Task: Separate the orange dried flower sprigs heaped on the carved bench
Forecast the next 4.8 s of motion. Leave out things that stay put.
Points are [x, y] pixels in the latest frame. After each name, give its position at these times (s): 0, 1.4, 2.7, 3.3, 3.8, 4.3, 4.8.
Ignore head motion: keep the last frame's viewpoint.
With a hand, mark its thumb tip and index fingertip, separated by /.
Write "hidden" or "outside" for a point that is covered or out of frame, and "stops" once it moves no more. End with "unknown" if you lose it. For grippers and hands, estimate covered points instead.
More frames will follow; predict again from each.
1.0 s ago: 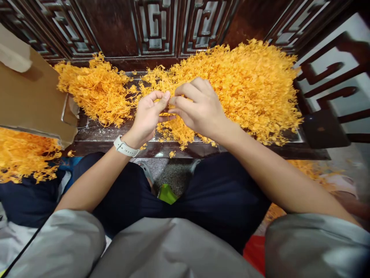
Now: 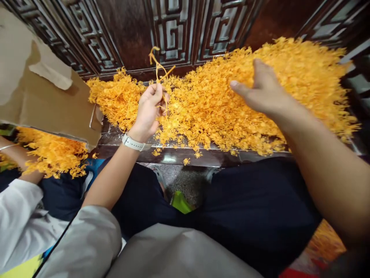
orange dried flower sprig: [160, 79] [147, 74] [152, 88] [182, 105] [152, 97] [172, 117] [135, 100]
left hand: [166, 81]/[162, 91] [152, 86]/[150, 90] [155, 93]/[153, 88] [190, 108]/[185, 102] [153, 92]/[151, 93] [182, 101]/[172, 103] [137, 91]/[131, 88]
right hand: [228, 81]/[231, 58] [213, 95]/[194, 115] [259, 105]/[243, 121] [184, 139]/[187, 144] [225, 91]/[227, 94] [174, 141]/[182, 140] [184, 141]/[185, 146]

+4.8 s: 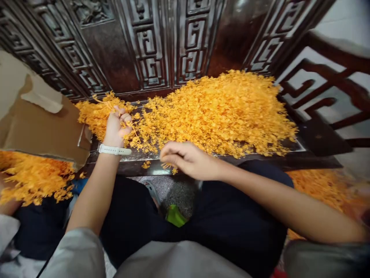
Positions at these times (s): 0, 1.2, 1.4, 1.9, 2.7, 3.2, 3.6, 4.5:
orange dried flower sprig: [123, 120] [140, 127] [143, 129] [156, 131] [147, 134] [146, 126] [143, 123] [137, 117]
left hand: [124, 112]/[118, 110] [139, 112]/[136, 113] [145, 119]/[142, 113] [160, 122]/[158, 119] [139, 111]/[139, 110] [147, 119]/[147, 118] unknown
right hand: [163, 151]/[165, 155] [139, 208]/[158, 203] [157, 125]/[165, 142] [161, 141]/[162, 144] [152, 144]/[164, 149] [148, 155]/[154, 148] [154, 143]/[143, 143] [153, 159]/[145, 160]

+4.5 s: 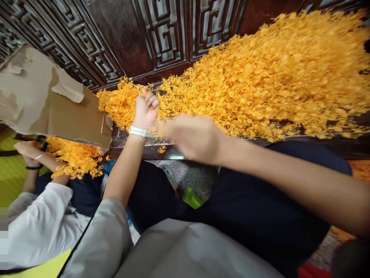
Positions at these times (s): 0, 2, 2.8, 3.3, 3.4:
orange dried flower sprig: [150, 100] [177, 52] hidden hidden hidden
left hand: [149, 92]/[145, 92] [181, 81]/[182, 87] [190, 112]/[196, 107] [187, 129]/[189, 126] [186, 129]/[188, 126]
right hand: [165, 141]/[158, 142] [190, 92]/[192, 89] outside/[337, 84] [299, 16]/[292, 27] [281, 2]/[277, 12]

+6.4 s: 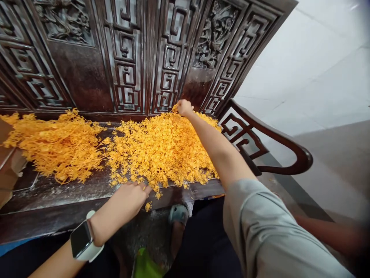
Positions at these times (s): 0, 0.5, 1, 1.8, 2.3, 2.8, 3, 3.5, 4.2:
small orange dried flower sprig: [176, 108] [191, 110] [176, 150] [167, 153] [165, 164] [150, 159] [156, 160] [143, 165] [153, 170]
left hand: [144, 194]/[144, 196] [162, 173]/[160, 162] [174, 168]/[170, 168] [161, 155]/[156, 157] [167, 163]/[162, 161] [159, 157]/[151, 155] [164, 162]/[157, 158] [149, 160]/[144, 161] [168, 177]/[160, 177]
right hand: [178, 108]/[176, 108] [194, 107]/[194, 107] [184, 143]/[187, 139] [178, 151]/[182, 148] [169, 171]/[164, 162] [173, 150]/[174, 148] [172, 154]/[174, 138] [155, 232]/[163, 233] [177, 140]/[180, 150]

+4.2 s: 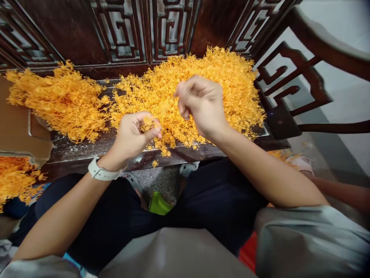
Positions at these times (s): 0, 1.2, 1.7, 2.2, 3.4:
small orange dried flower sprig: [150, 126] [167, 147] [169, 145] [178, 125] [170, 119]
left hand: [169, 133]/[160, 134] [179, 152]/[173, 156] [177, 147]/[174, 145] unknown
right hand: [176, 75]/[185, 96] [162, 143]/[172, 139] [165, 136]/[178, 140] [171, 112]/[177, 122] [168, 99]/[180, 101]

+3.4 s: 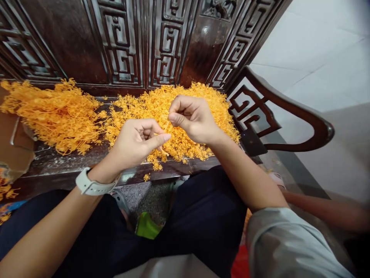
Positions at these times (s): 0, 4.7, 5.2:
left hand: [173, 140]/[164, 145] [89, 127]/[89, 120] [89, 137]/[85, 123]
right hand: [167, 118]/[174, 120] [170, 123]/[171, 125] [101, 112]/[100, 115]

